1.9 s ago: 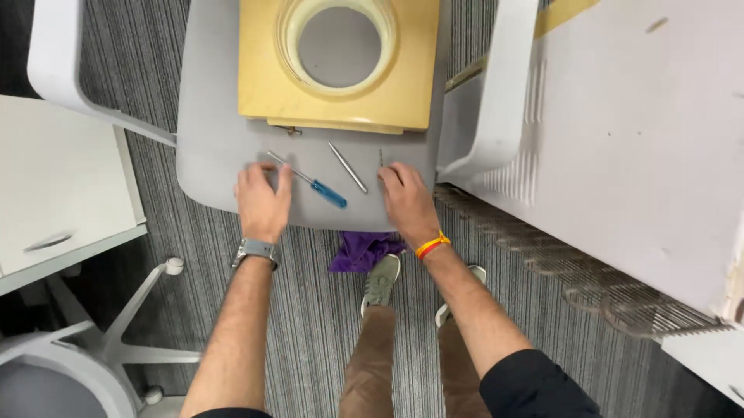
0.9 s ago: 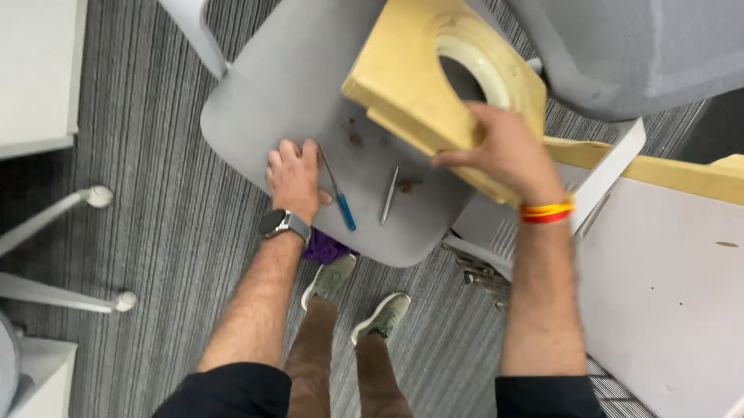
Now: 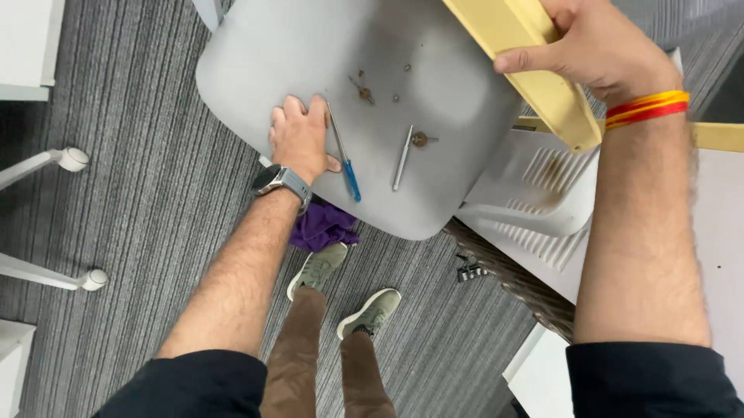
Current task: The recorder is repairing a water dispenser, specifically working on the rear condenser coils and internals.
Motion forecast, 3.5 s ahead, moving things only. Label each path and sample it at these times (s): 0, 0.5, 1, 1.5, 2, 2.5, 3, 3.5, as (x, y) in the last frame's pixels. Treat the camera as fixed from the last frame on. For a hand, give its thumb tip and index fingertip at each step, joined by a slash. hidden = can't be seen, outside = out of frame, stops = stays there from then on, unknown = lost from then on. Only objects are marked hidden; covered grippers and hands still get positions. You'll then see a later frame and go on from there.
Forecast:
yellow plastic dispenser top cover: (529, 58) (520, 51) (516, 30) (484, 11) (479, 10) (563, 41) outside outside
blue-handled screwdriver: (346, 163) (346, 163) (346, 163) (346, 163) (346, 163) (346, 163) (380, 146) hidden
small metal screw: (395, 98) (395, 98) (395, 98) (395, 98) (395, 219) (394, 299) (394, 357) hidden
left hand: (335, 167)/(324, 120) (404, 72)/(400, 55) (359, 11)/(360, 10) (373, 22)/(380, 14) (389, 38)/(399, 28) (362, 242)/(361, 230) (368, 343)/(365, 338) outside/(419, 411)
right hand: (503, 67)/(518, 43) (470, 44)/(501, 15) (464, 34)/outside (447, 38)/outside (457, 40)/outside (509, 109)/(545, 77) (384, 168)/(393, 162) (496, 347)/(493, 347)

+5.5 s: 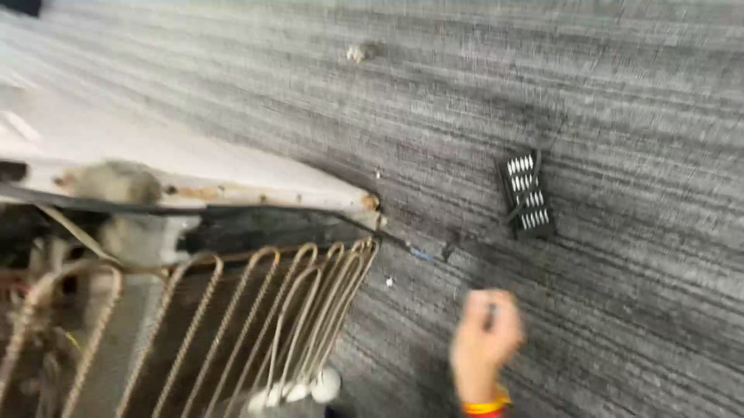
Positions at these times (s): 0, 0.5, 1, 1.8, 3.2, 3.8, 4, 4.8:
blue-handled screwdriver: (489, 313) (457, 320) outside outside outside outside outside outside
right hand: (479, 296)/(477, 305) (456, 351)/(449, 373) outside outside outside outside outside outside

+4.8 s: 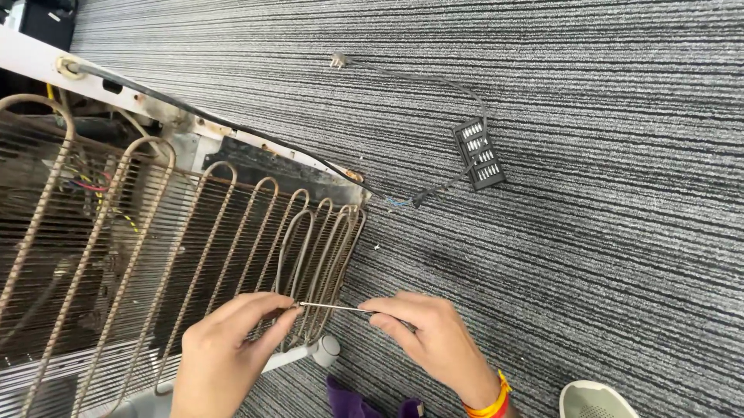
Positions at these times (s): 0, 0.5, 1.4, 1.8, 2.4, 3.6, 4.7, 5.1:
blue-handled screwdriver: (360, 310) (372, 310) (356, 219) (327, 168) (328, 164) (331, 160) (332, 157) (347, 152)
small metal screw: (299, 304) (296, 302) (301, 188) hidden hidden (279, 132) (283, 133) hidden
black rear panel: (232, 242) (232, 242) (232, 242) (232, 242) (232, 242) (249, 234) (252, 234) (254, 230)
left hand: (293, 315)/(285, 298) (286, 315)/(284, 296) (259, 310)/(254, 293) (260, 315)/(255, 300) (289, 230)/(281, 227) (237, 120)/(237, 126) stops
right hand: (372, 321)/(364, 305) (368, 326)/(367, 302) (357, 227)/(351, 221) (323, 172)/(324, 164) (321, 169)/(326, 158) (324, 163)/(327, 157) (325, 162)/(329, 157) (341, 152)/(346, 150)

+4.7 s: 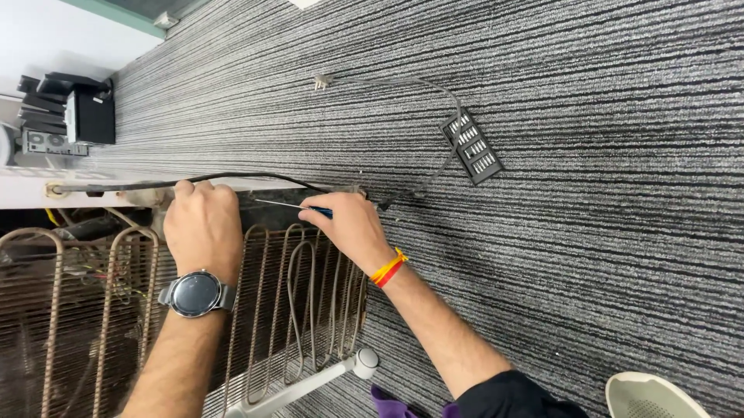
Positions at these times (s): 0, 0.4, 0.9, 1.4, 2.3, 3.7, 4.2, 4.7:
blue-handled screwdriver: (307, 208) (321, 199) (433, 100) (425, 110) (292, 166) (300, 155) (310, 154) (297, 154)
small metal screw: (253, 199) hidden hidden hidden (266, 190) (278, 183) (279, 177) (268, 190)
black rear panel: (267, 279) (268, 275) (285, 273) stops
left hand: (215, 204)/(216, 205) (215, 200)/(216, 202) (214, 186)/(209, 196) (216, 181)/(217, 193) (236, 192)/(235, 199) (232, 188)/(233, 195) (236, 188)/(238, 193) (237, 190)/(239, 189)
right hand: (300, 215)/(305, 207) (313, 202)/(320, 196) (432, 124)/(443, 114) (437, 113)/(440, 114) (272, 190)/(302, 188) (282, 177)/(312, 179) (282, 176)/(309, 177) (272, 187)/(298, 177)

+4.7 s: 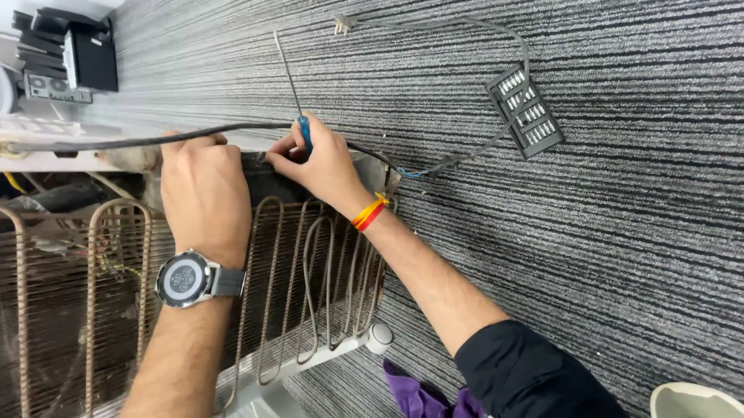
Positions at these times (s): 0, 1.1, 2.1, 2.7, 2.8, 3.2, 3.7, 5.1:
blue-handled screwdriver: (301, 116) (445, 221) (424, 199) (294, 150) (296, 149) (298, 144) (284, 143) (298, 141)
left hand: (229, 157)/(231, 156) (210, 149)/(212, 157) (201, 149)/(208, 155) (218, 154)/(221, 156) (219, 153)/(224, 160) (221, 149)/(226, 160) (226, 149)/(231, 159) (245, 149)/(246, 150)
right hand: (271, 154)/(302, 144) (442, 225)/(446, 224) (412, 215)/(416, 213) (268, 158)/(267, 148) (268, 157)/(267, 147) (268, 155)/(268, 147) (263, 154)/(266, 147) (263, 160)/(273, 151)

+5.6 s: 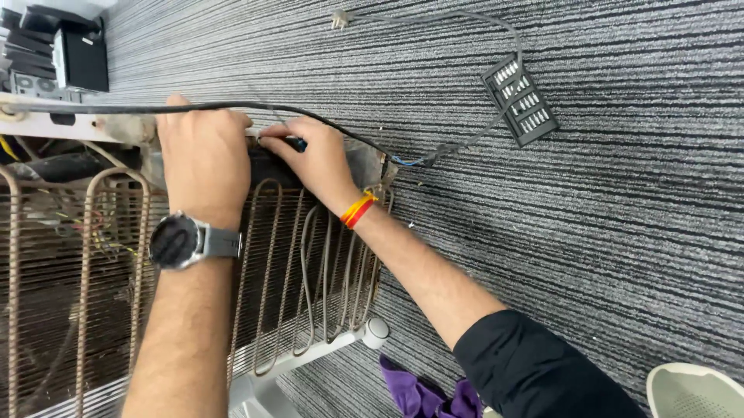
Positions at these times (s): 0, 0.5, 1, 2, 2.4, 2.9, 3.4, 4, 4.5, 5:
blue-handled screwdriver: (292, 136) (301, 126) (289, 125) (262, 146) (266, 144) (272, 140) (276, 137) (276, 130) (281, 129) (288, 132)
black rear panel: (281, 238) (285, 233) (286, 235) (238, 252) (237, 254) (241, 262) (235, 256) stops
right hand: (263, 141)/(265, 131) (271, 136)/(272, 127) (265, 134)/(269, 129) (251, 154)/(252, 147) (251, 154)/(256, 146) (253, 145)/(258, 139) (257, 150)/(263, 144) (257, 138)/(262, 135) stops

